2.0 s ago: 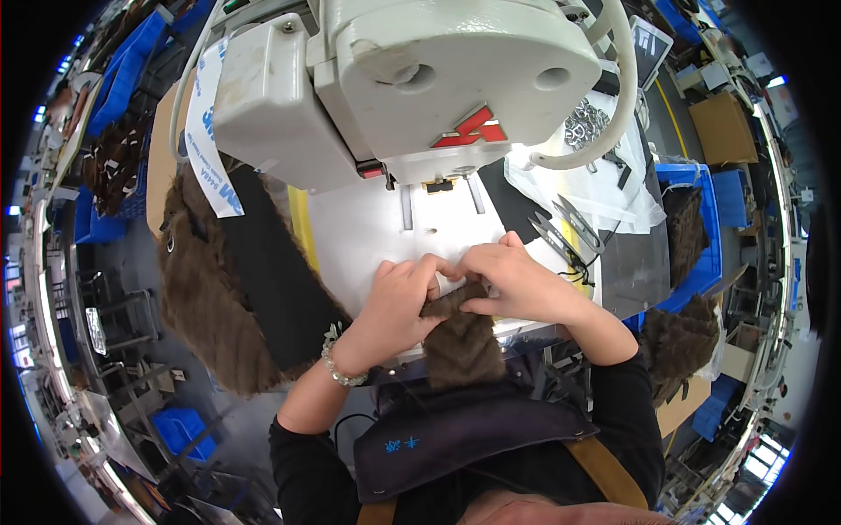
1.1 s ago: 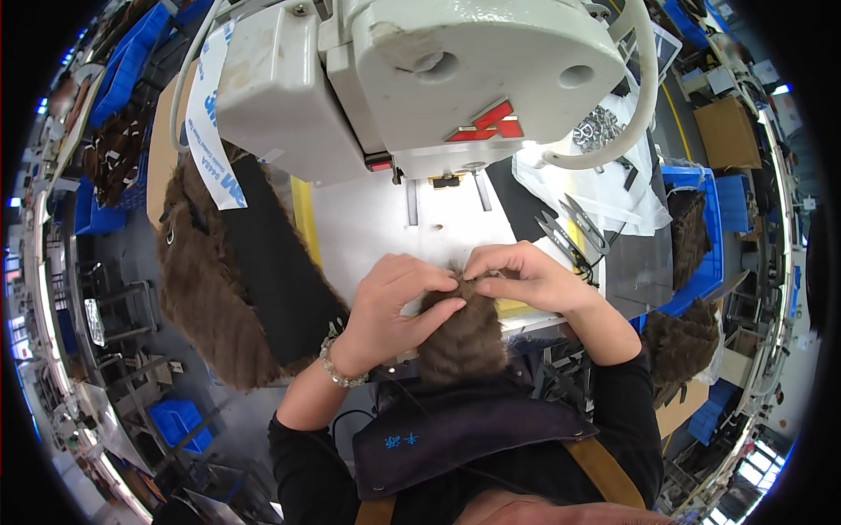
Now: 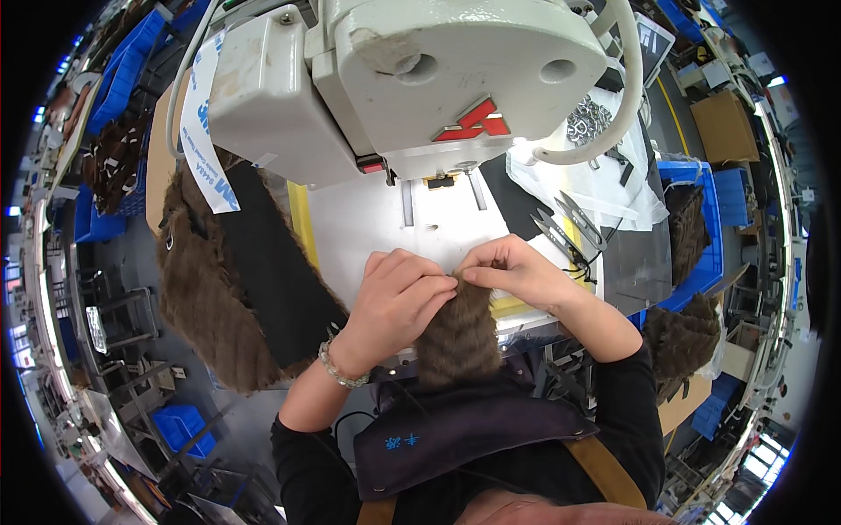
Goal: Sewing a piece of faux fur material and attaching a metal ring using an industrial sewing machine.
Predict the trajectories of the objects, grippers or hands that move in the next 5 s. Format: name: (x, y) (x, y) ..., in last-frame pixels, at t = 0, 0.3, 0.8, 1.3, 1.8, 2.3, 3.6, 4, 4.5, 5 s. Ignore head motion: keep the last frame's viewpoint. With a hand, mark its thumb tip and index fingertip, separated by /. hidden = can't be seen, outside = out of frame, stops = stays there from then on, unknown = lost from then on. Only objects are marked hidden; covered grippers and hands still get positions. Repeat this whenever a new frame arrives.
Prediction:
left hand: (445, 294)/(449, 288) (442, 295)/(449, 289) (445, 301)/(444, 277) (435, 288)/(433, 279) (438, 296)/(443, 284) (439, 289)/(439, 283) (436, 297)/(444, 290) (438, 291)/(441, 288) (437, 303)/(443, 302) (422, 303)/(448, 303)
right hand: (464, 276)/(454, 286) (463, 276)/(453, 285) (463, 281)/(449, 287) (462, 288)/(457, 291) (462, 284)/(454, 288) (460, 285)/(452, 289) (462, 282)/(448, 285) (453, 295)/(449, 293) (458, 292)/(449, 293) (461, 286)/(453, 290)

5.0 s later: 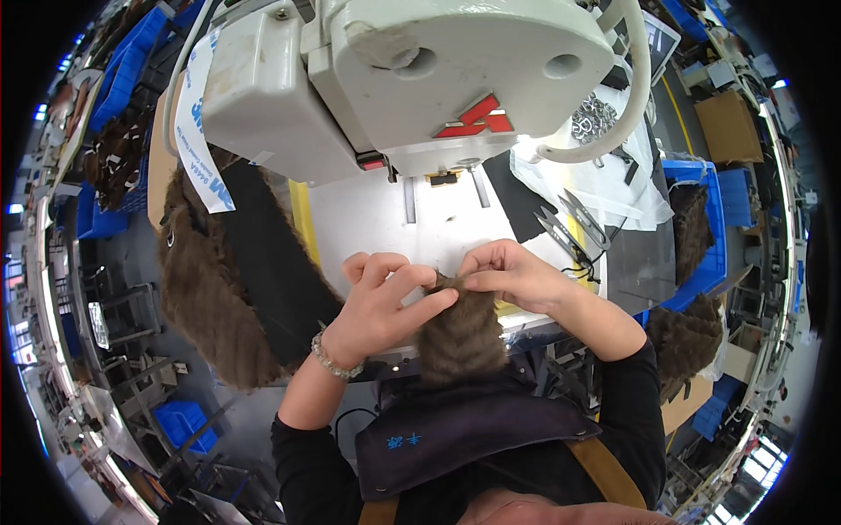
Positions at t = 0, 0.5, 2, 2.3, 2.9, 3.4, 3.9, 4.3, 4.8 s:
left hand: (424, 300)/(451, 301) (436, 298)/(440, 300) (432, 289)/(438, 283) (432, 295)/(439, 286) (429, 294)/(448, 285) (428, 289)/(440, 288) (419, 293)/(431, 292) (437, 308)/(434, 290) (435, 320)/(435, 306)

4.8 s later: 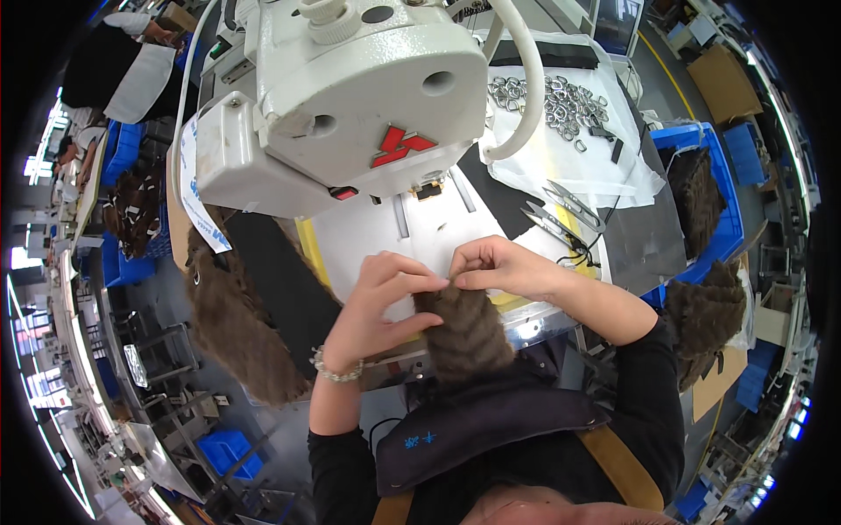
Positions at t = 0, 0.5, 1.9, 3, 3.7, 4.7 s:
brown faux fur strip with black backing: (468, 340) (467, 338) (462, 345) (459, 347) (473, 320) (474, 300)
left hand: (435, 325)/(432, 311) (400, 315)/(402, 299) (439, 306)/(449, 288) (444, 310)/(456, 285) (437, 284)/(443, 276) (429, 242)/(438, 221)
right hand: (454, 284)/(450, 290) (457, 282)/(454, 288) (495, 331)/(449, 279) (494, 311)/(472, 292) (494, 280)/(486, 268) (473, 240)/(467, 229)

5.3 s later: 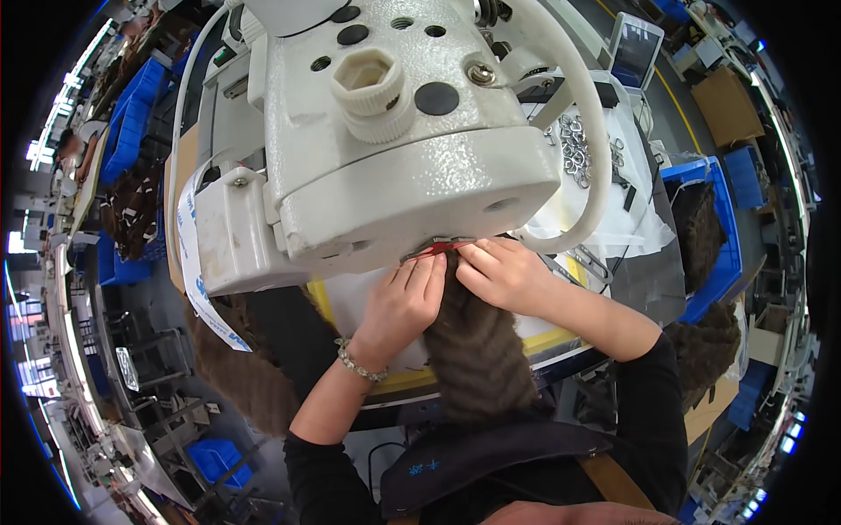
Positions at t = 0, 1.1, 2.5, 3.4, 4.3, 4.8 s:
left hand: (429, 277)/(438, 257) (430, 278)/(434, 265) (427, 287)/(436, 274) (423, 277)/(431, 261) (423, 277)/(429, 265) (415, 275)/(420, 261)

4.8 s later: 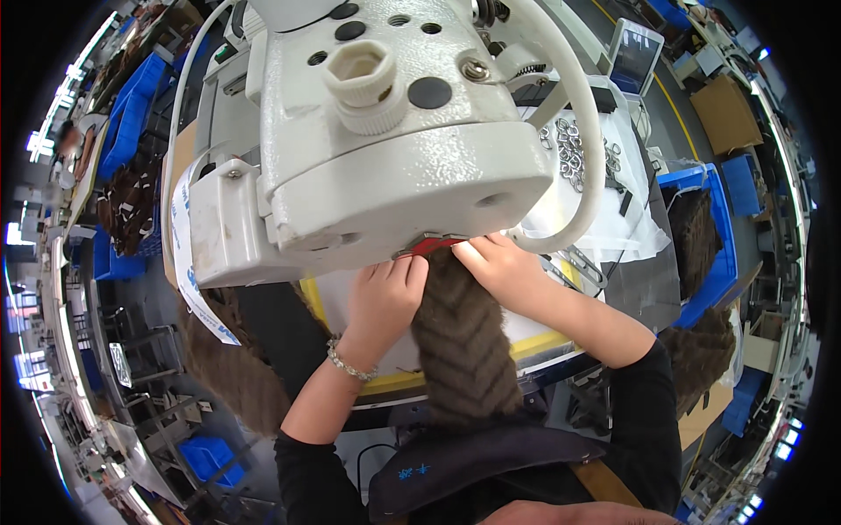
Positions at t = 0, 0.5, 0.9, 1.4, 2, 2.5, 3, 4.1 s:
left hand: (408, 275)/(413, 261) (414, 273)/(414, 278) (410, 278)/(415, 263) (413, 269)/(417, 265) (408, 272)/(412, 269) (405, 276)/(411, 264) stops

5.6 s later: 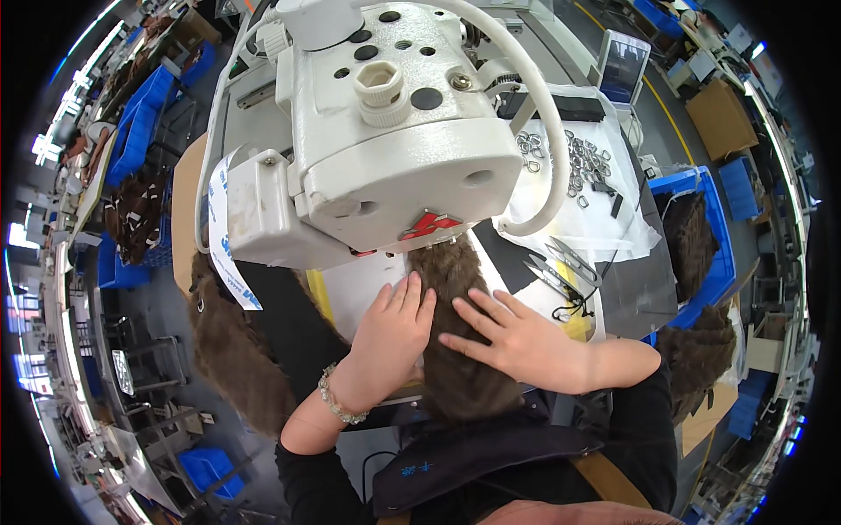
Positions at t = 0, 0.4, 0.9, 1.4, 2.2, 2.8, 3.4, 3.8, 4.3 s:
left hand: (418, 362)/(432, 291) (423, 371)/(448, 309) (435, 360)/(451, 324) (462, 289)/(481, 266) (457, 335)/(474, 303) (450, 347)/(470, 321) (451, 370)/(457, 324) (450, 360)/(436, 358) (448, 420)/(451, 389)
right hand: (491, 348)/(448, 331) (507, 382)/(464, 371) (504, 399)/(468, 397) (499, 406)/(465, 409) (496, 420)/(471, 413) (500, 411)/(472, 407) (504, 365)/(512, 362) (506, 367)/(515, 363) (516, 382)/(511, 357)

